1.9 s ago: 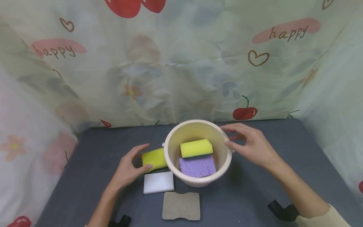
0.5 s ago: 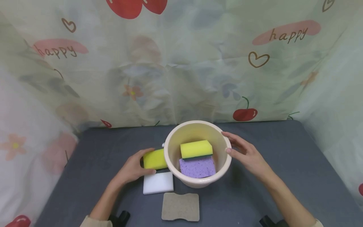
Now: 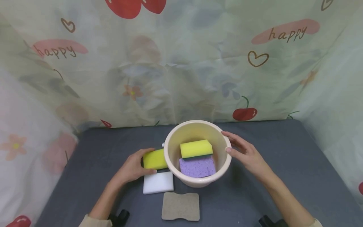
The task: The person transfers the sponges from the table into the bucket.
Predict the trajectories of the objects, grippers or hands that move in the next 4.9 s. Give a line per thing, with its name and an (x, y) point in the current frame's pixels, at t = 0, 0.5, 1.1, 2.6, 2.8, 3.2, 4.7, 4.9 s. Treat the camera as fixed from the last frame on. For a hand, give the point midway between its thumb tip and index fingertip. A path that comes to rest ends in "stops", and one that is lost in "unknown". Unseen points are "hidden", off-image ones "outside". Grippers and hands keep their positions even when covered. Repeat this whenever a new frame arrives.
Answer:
yellow sponge: (155, 160) (155, 159) (149, 153) (153, 145) (159, 147) (167, 149) (197, 152) (198, 152)
left hand: (157, 158) (157, 157) (149, 152) (151, 146) (156, 147) (165, 149) (193, 153) (195, 154)

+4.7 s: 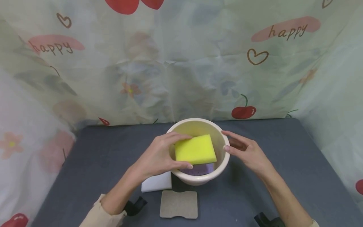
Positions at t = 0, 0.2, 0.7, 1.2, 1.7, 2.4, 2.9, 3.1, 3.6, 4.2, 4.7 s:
yellow sponge: (195, 150) (197, 151) (195, 162) stops
left hand: (191, 151) (193, 152) (195, 153) (187, 152) (170, 150) (156, 159) (157, 171) (157, 174) (158, 178) (159, 178) (158, 173)

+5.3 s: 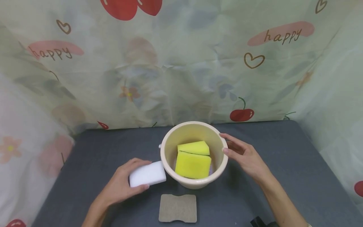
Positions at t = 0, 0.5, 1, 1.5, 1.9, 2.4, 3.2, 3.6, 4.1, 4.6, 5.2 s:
white sponge: (147, 175) (139, 167) (144, 158) (154, 151) (163, 146) (176, 141) (189, 138) (193, 141) (194, 138) (194, 143) (194, 144)
left hand: (152, 171) (143, 164) (145, 157) (155, 151) (163, 146) (175, 141) (185, 139) (190, 141) (191, 139) (191, 140) (180, 142)

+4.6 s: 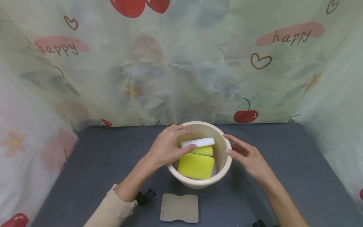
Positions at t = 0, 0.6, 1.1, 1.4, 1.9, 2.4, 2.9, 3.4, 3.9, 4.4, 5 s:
left hand: (195, 140) (184, 142) (169, 148) (163, 154) (161, 170) (164, 186) (170, 197) (177, 205) (180, 205) (183, 206) (183, 207)

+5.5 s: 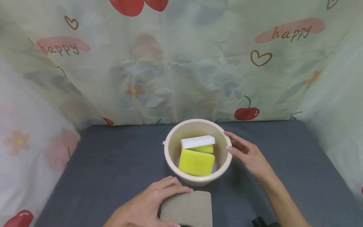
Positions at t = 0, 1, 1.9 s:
gray-brown contoured sponge: (186, 209) (190, 171) (197, 152)
left hand: (186, 204) (187, 167) (196, 151)

